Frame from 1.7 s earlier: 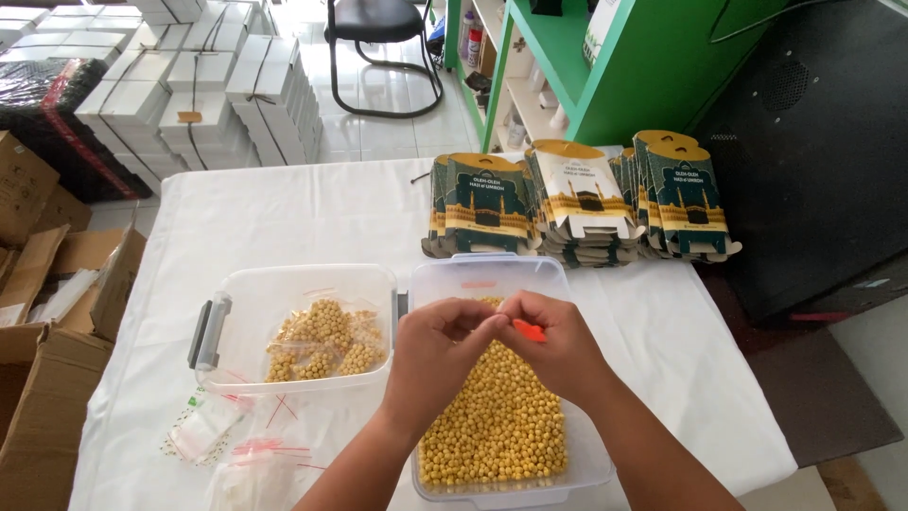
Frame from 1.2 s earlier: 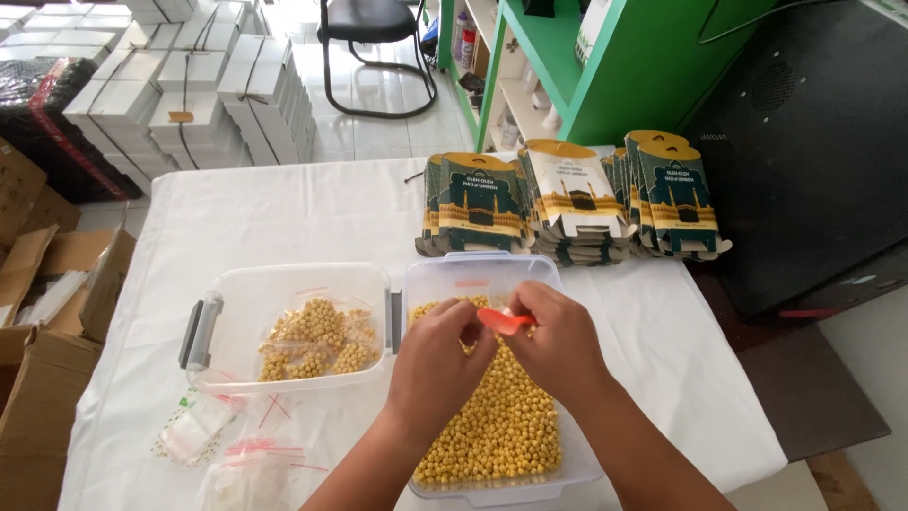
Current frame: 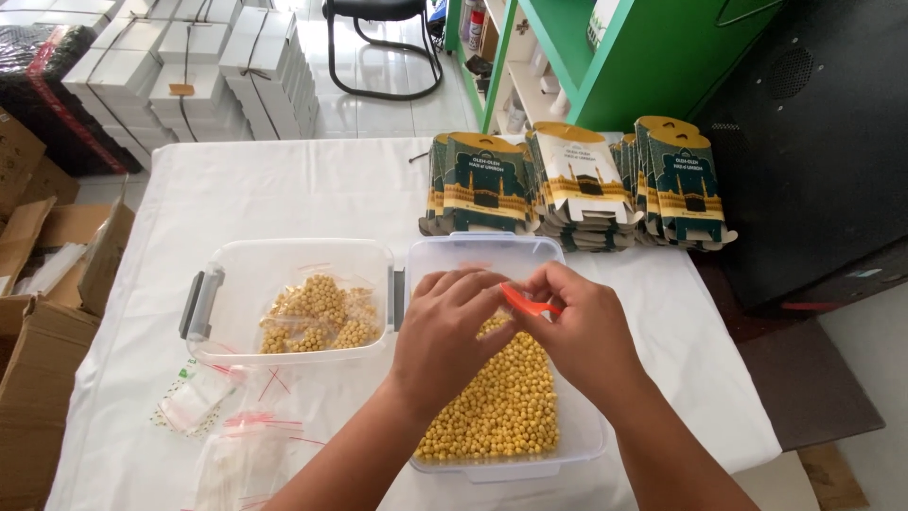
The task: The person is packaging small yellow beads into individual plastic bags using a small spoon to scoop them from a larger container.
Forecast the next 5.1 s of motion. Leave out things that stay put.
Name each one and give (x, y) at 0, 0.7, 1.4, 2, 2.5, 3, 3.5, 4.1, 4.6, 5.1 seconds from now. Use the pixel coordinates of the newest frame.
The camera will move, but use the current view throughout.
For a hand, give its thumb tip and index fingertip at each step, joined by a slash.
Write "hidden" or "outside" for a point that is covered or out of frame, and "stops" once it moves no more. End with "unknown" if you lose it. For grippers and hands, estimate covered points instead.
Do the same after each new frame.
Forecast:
orange plastic spoon: (533, 305) (559, 301) (481, 383) (471, 413) (559, 319) (549, 293) (481, 413) (537, 363) (530, 290) (490, 400)
small clear zip bag: (501, 308) (484, 290) (467, 295) (475, 294) (483, 309) (488, 313) (476, 299) (480, 309) (486, 311) (476, 304)
left hand: (522, 318)/(517, 293) (508, 304)/(490, 277) (495, 301)/(488, 263) (489, 307)/(484, 269) (501, 322)/(497, 287) (502, 328)/(496, 295) (492, 298)/(485, 275) (507, 317)/(494, 286) (503, 328)/(493, 289) (497, 306)/(483, 280)
right hand: (501, 308)/(523, 306) (577, 310)/(578, 321) (499, 377)/(494, 380) (485, 404)/(493, 408) (573, 322)/(561, 324) (569, 289)/(576, 302) (511, 391)/(510, 407) (551, 361)/(534, 360) (550, 281)/(567, 296) (513, 394)/(516, 401)

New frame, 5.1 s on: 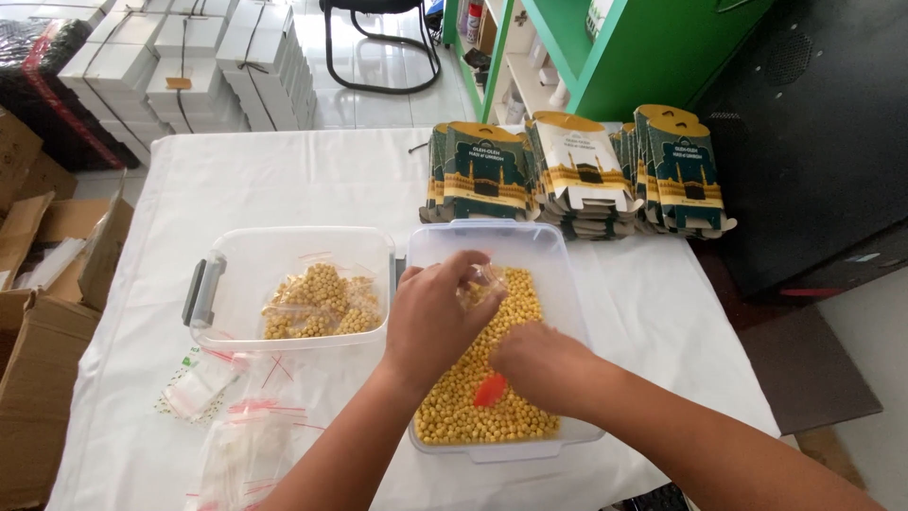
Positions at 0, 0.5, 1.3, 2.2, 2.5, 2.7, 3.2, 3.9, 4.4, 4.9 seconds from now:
orange plastic spoon: (494, 385) (511, 380) (534, 260) (484, 395) (551, 318) (561, 265) (549, 251) (536, 254) (544, 250) (535, 257)
small clear zip bag: (480, 288) (480, 287) (487, 290) (480, 283) (483, 290) (491, 290) (477, 285) (490, 281) (500, 292) (496, 289)
left hand: (500, 290)/(487, 265) (502, 293)/(488, 264) (509, 303)/(496, 267) (501, 292)/(489, 254) (505, 299)/(494, 262) (507, 305)/(497, 264) (497, 297)/(483, 258) (494, 287)/(486, 262) (489, 276)/(491, 276) (496, 279)/(498, 282)
right hand: (516, 378)/(519, 385) (521, 371)/(516, 379) (564, 259)/(577, 274) (496, 392)/(498, 392) (561, 314)/(550, 320) (573, 264)/(573, 274) (566, 256)/(572, 266) (508, 280)/(511, 289) (515, 275)/(516, 281) (501, 284)/(506, 284)

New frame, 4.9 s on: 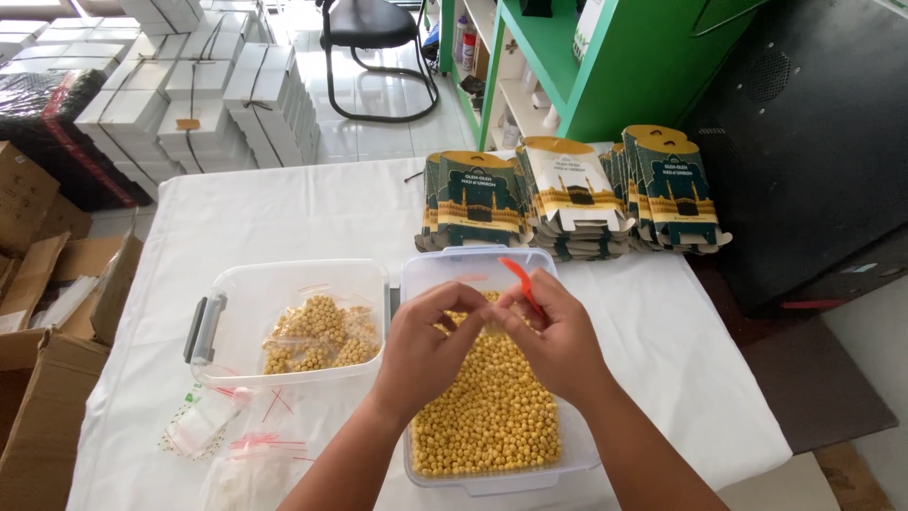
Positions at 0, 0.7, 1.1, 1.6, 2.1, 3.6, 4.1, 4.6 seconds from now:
orange plastic spoon: (525, 284) (486, 284) (463, 332) (479, 312) (517, 318) (525, 305) (508, 318) (507, 315)
small clear zip bag: (488, 318) (352, 293) hidden hidden hidden hidden hidden hidden
small clear zip bag: hidden hidden hidden (271, 486) (458, 354) (468, 322) (478, 338) (474, 334)
left hand: (487, 308)/(490, 311) (349, 278)/(345, 273) (273, 411)/(272, 431) (298, 490)/(294, 500) (447, 361)/(463, 311) (470, 320)/(469, 300) (494, 331)/(494, 335) (487, 329)/(489, 322)
right hand: (493, 312)/(498, 312) (510, 301)/(493, 299) (489, 335)/(473, 335) (499, 323)/(489, 335) (483, 340)/(480, 335) (494, 325)/(498, 337) (478, 343)/(498, 353) (481, 334)/(487, 341)

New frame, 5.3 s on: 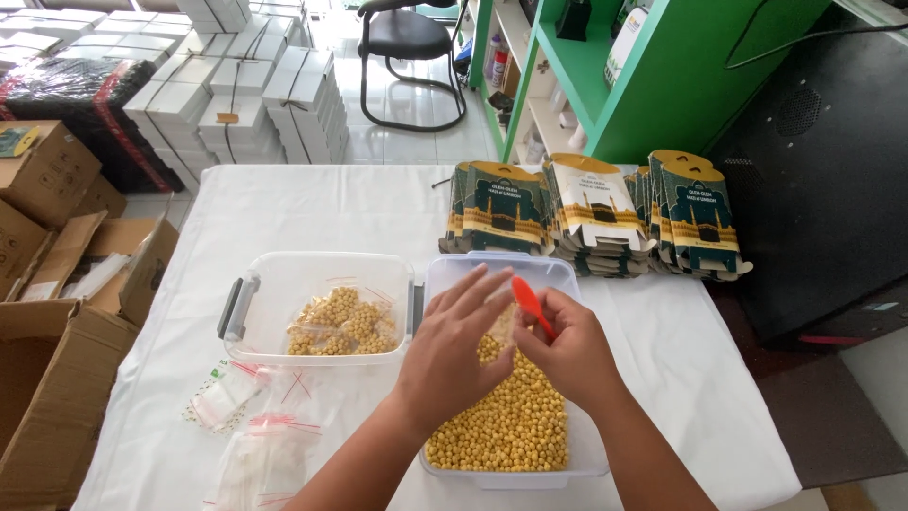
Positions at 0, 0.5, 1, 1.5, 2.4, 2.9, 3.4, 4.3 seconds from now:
orange plastic spoon: (536, 309) (536, 307) (528, 304) (566, 316) (536, 392) (545, 302) (550, 321) (503, 303)
small clear zip bag: (504, 324) (505, 330) (508, 335) (486, 319) (493, 325) (497, 330) (492, 315) (484, 302)
left hand: (511, 340)/(518, 299) (519, 349)/(519, 303) (514, 347)/(524, 319) (501, 326)/(498, 298) (509, 338)/(503, 306) (512, 343)/(506, 312) (505, 329)/(501, 294) (496, 311)/(485, 273)
right hand: (507, 331)/(521, 329) (507, 323)/(520, 339) (509, 323)/(527, 340) (595, 318)/(582, 319) (547, 370)/(539, 385) (560, 287)/(563, 297) (585, 314)/(584, 321) (491, 323)/(497, 333)

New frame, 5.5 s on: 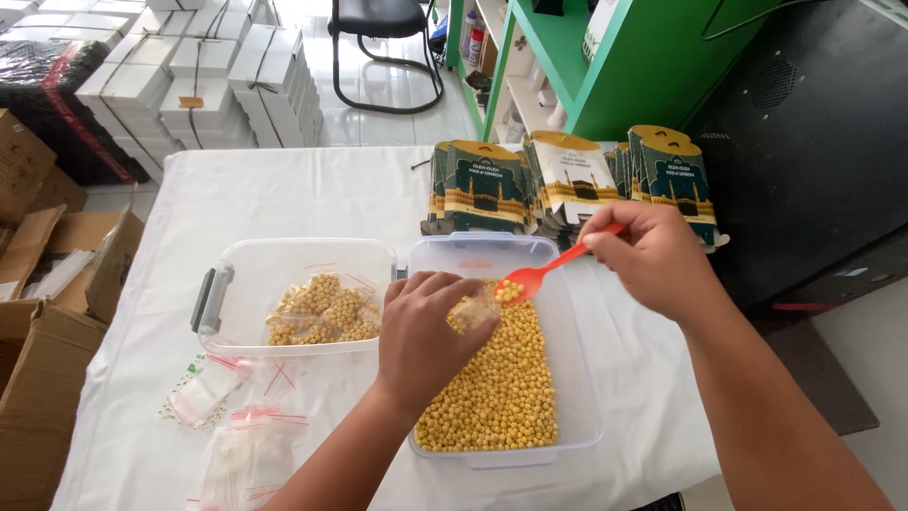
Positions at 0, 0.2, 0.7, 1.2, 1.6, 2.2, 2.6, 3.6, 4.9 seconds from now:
orange plastic spoon: (548, 267) (527, 277) (541, 301) (467, 396) (490, 369) (539, 283) (537, 262) (533, 261) (523, 263)
small clear zip bag: (474, 309) (474, 312) (467, 303) (469, 302) (470, 302) (476, 313) (476, 307) (486, 311) (379, 266)
left hand: (495, 321)/(481, 289) (493, 324)/(480, 290) (485, 310)/(470, 280) (488, 311)/(472, 278) (491, 313)/(473, 280) (494, 324)/(482, 295) (495, 314)/(472, 297) (478, 292)/(476, 294) (366, 245)/(370, 242)
right hand: (590, 241)/(579, 248) (561, 252)/(555, 259) (577, 301)/(572, 301) (486, 375)/(480, 383) (508, 347)/(496, 357) (559, 260)/(567, 281) (556, 264)/(581, 257) (501, 296)/(500, 295) (495, 292)/(499, 293)

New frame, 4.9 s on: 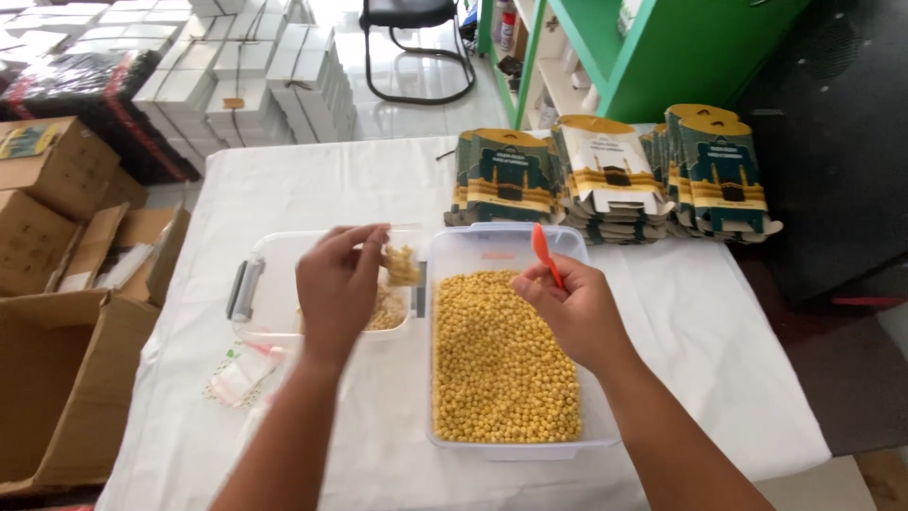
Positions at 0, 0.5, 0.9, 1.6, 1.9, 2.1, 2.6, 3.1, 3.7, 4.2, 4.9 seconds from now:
orange plastic spoon: (546, 257) (558, 268) (557, 268) (592, 276) (557, 282) (552, 289) (527, 312) (525, 310) (540, 287) (547, 288) (572, 270)
small clear zip bag: hidden hidden (288, 431) (517, 285) (505, 279) (515, 292) (502, 294) (495, 309) (514, 284) (521, 301) (499, 276)
left hand: (386, 240)/(390, 237) (305, 448)/(300, 427) (294, 458)/(300, 430) (497, 294)/(509, 287) (487, 289)/(502, 257) (526, 295)/(517, 289) (513, 294)/(511, 293) (517, 301)/(515, 297) (511, 300)/(517, 271) (528, 320)/(529, 286) (518, 280)/(505, 257)
right hand: (516, 287)/(522, 287) (524, 295)/(529, 304) (524, 294)/(529, 306) (528, 279)/(528, 293) (528, 290)/(529, 307) (519, 292)/(530, 309) (524, 322)/(505, 316) (508, 317)/(511, 318) (529, 303)/(529, 310) (525, 300)/(539, 316) (610, 274)/(606, 293)

